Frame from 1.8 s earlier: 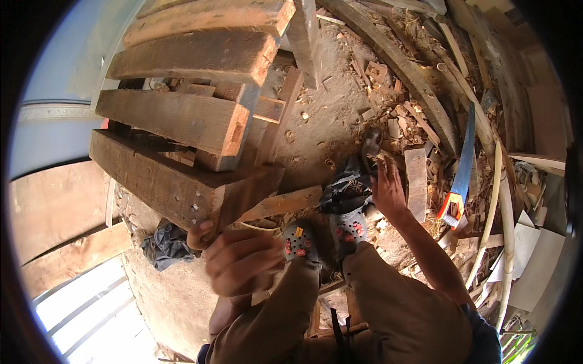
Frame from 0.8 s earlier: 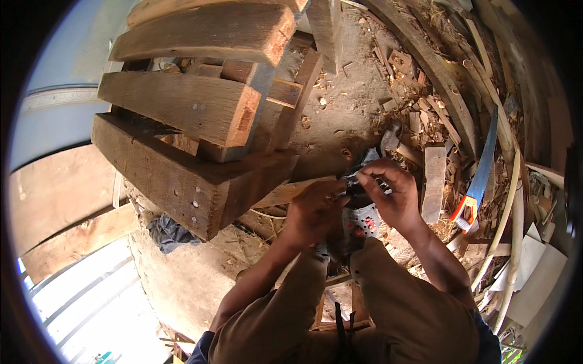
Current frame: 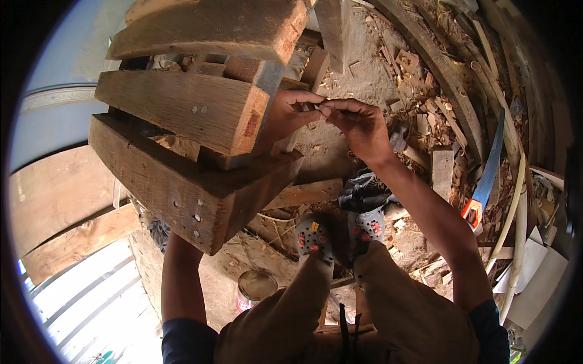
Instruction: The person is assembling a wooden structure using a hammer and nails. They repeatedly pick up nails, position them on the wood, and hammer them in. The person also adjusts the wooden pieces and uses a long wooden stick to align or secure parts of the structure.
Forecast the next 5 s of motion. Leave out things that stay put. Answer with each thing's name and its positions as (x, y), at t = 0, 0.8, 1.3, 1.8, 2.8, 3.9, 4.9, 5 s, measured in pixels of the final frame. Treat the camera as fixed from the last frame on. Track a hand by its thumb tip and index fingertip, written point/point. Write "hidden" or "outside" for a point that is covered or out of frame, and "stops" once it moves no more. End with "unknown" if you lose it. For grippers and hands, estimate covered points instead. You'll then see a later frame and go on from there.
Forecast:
slatted wooden structure: (202, 109) (202, 109) (202, 109) (202, 109) (202, 109) (203, 125) (209, 115) (210, 115)
claw hammer with wooden handle: (410, 153) (405, 152) (417, 149) (380, 136) (347, 112) (319, 106) (328, 121) (327, 119)
metal nail: (319, 106) (298, 88) (303, 89) (289, 93) hidden hidden hidden hidden
left hand: (321, 124)/(327, 107) (296, 91)/(297, 87) (304, 92)/(303, 86) (287, 96)/(288, 91) (295, 94)/(295, 88) (288, 98)/(291, 91) (244, 175)/(243, 163) (244, 175)/(242, 163)
right hand: (325, 113)/(321, 108) (403, 158)/(411, 138) (409, 149)/(417, 134) (376, 132)/(373, 139) (344, 121)/(350, 110) (319, 114)/(327, 99) (322, 123)/(326, 99) (319, 123)/(324, 101)

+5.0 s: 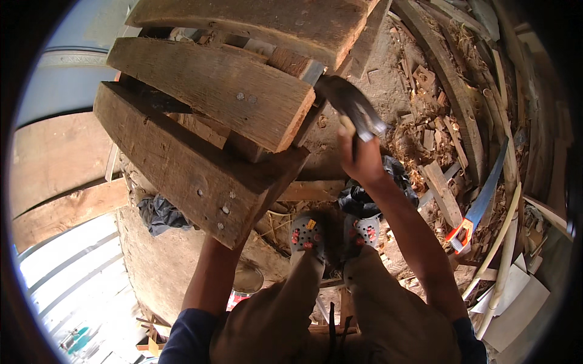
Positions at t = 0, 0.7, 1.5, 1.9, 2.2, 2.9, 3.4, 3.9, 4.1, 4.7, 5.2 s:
slatted wooden structure: (232, 96) (228, 95) (223, 94) (294, 54) (310, 54) (288, 72) (320, 43) (319, 41) (323, 51) (295, 85) (295, 85)
claw hammer with wooden handle: (349, 120) (333, 100) (393, 170) (409, 163) (415, 155) (416, 113) (409, 131) (402, 152) (411, 150) (416, 138) (397, 165)
black plastic bag of nails: (373, 193) (373, 193) (373, 193) (373, 193) (373, 193) (373, 193) (373, 193) (373, 193) (373, 193) (373, 193) (386, 187)
left hand: (252, 163)/(252, 150) (252, 162)/(249, 148) (292, 157)/(288, 139) (385, 107)/(379, 89) (220, 143)/(229, 132) (240, 165)/(217, 146) (426, 124)/(412, 113) (169, 78)/(183, 62) (172, 103)/(184, 80) (352, 207)/(355, 195) (360, 191)/(363, 166)
right hand: (335, 123)/(343, 102) (332, 115)/(341, 101) (385, 173)/(390, 168) (399, 163)/(396, 168) (409, 148)/(398, 154) (431, 75)/(413, 86) (447, 82)/(443, 87) (406, 124)/(408, 122) (414, 121)/(416, 116) (408, 146)/(415, 143) (378, 198)/(376, 191)

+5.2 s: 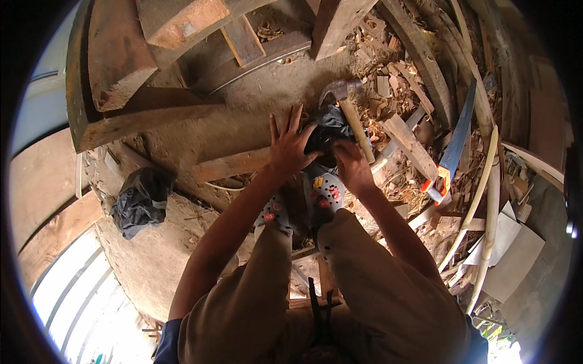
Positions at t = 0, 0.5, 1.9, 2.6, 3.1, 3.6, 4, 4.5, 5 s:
claw hammer with wooden handle: (352, 118) (352, 118) (352, 118) (355, 114) (356, 111) (354, 109) (322, 94) (287, 70) (293, 74)
black plastic bag of nails: (330, 135) (324, 135) (324, 150) stops
metal nail: hidden hidden (320, 143) (242, 41) (253, 50) (251, 53) (255, 56) stops
left hand: (317, 151)/(315, 124) (313, 149)/(313, 125) (320, 149)/(320, 142) (245, 47)/(242, 42) (253, 53)/(249, 49) (251, 57)/(247, 52) (253, 59)/(250, 53) (255, 61)/(254, 54) (257, 63)/(255, 55)
right hand: (338, 155)/(334, 147) (335, 141)/(330, 129) (326, 147)/(326, 140) (357, 131)/(367, 116) (360, 124)/(369, 110) (355, 127)/(362, 128) (315, 112)/(326, 109) (284, 91)/(300, 91) (286, 93)/(301, 90)

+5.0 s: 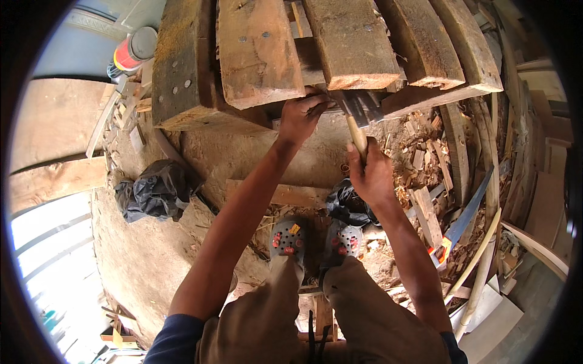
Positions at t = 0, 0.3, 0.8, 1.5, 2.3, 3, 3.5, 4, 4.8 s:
slatted wooden structure: (319, 55) (318, 57) (316, 55) (320, 47) (325, 47) (322, 42) (294, 77) stops
claw hammer with wooden handle: (357, 130) (361, 133) (355, 131) (363, 151) (376, 162) (347, 123) (405, 172) stops
black plastic bag of nails: (350, 204) (350, 204) (350, 204) (350, 204) (350, 204) (350, 204) (350, 204) (356, 190) (358, 194)
left hand: (326, 107)/(327, 99) (326, 121)/(319, 93) (322, 124)/(319, 96) (318, 125)/(314, 93) (308, 124)/(298, 91) (300, 121)/(293, 87) (343, 196)/(348, 189) (339, 195)/(345, 176) (351, 193)/(354, 182)
right hand: (349, 146)/(360, 147) (352, 147)/(360, 147) (349, 149)/(360, 145) (345, 153)/(355, 140) (354, 167)/(365, 152) (337, 150)/(352, 151) (392, 187)/(405, 175) (367, 200)/(369, 188) (379, 186)/(381, 180)

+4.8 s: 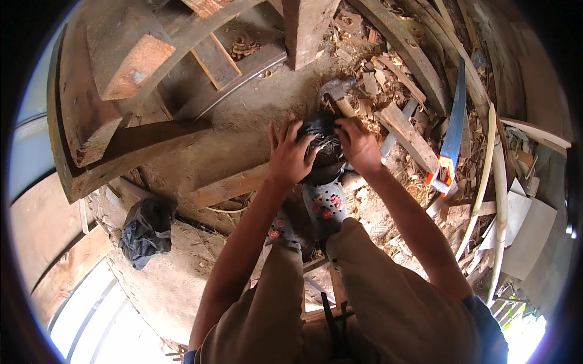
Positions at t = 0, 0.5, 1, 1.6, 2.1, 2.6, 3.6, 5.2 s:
claw hammer with wooden handle: (344, 106) (344, 106) (344, 106) (344, 106) (344, 106) (344, 106) (345, 112) (268, 80)
black plastic bag of nails: (323, 147) (318, 147) (322, 145) (318, 147) (313, 150) (316, 147) (314, 159) (314, 159)
metal nail: hidden hidden hidden hidden hidden (301, 136) (292, 144) (232, 70)
left hand: (315, 150)/(312, 137) (313, 140)/(310, 131) (313, 134)/(312, 129) (307, 132)/(307, 128) (306, 141)/(303, 129) (303, 144)/(302, 133) (287, 151)/(290, 135) (231, 72)/(228, 67)
right hand: (341, 131)/(339, 123) (328, 144)/(324, 134) (331, 135)/(326, 123) (330, 140)/(320, 130) (317, 142)/(312, 134) (322, 140)/(320, 132) (354, 126)/(357, 115) (284, 104)/(291, 91)

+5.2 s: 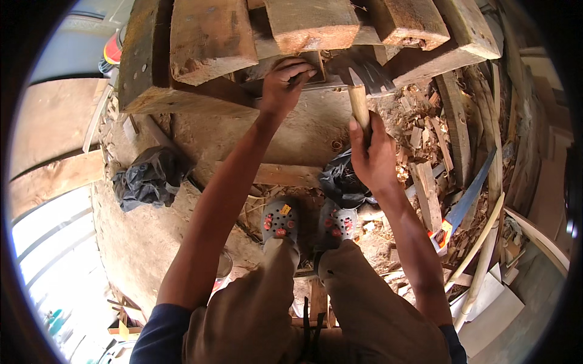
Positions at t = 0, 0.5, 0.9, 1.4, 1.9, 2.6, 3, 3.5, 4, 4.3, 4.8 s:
slatted wooden structure: (296, 41) (296, 41) (296, 41) (295, 36) (291, 38) (294, 26) (287, 23) (277, 4) (277, 4) (277, 4) outside
claw hammer with wooden handle: (359, 102) (339, 95) (344, 94) (340, 93) (349, 103) (362, 105) (352, 88) (358, 97) (377, 163) stops
left hand: (310, 72)/(310, 66) (308, 74)/(313, 68) (309, 74)/(312, 68) (306, 63)/(299, 51) (308, 63)/(291, 45) (309, 59)/(299, 49) (309, 61)/(299, 52) (301, 72)/(295, 57) (174, 117)/(178, 108) outside outside/(158, 2)
right hand: (352, 125)/(362, 117) (336, 115)/(347, 107) (337, 116)/(348, 104) (339, 118)/(350, 105) (338, 123)/(349, 109) (344, 116)/(353, 113) (343, 111)/(352, 110) (350, 121)/(363, 119) (389, 158)/(405, 145) unknown

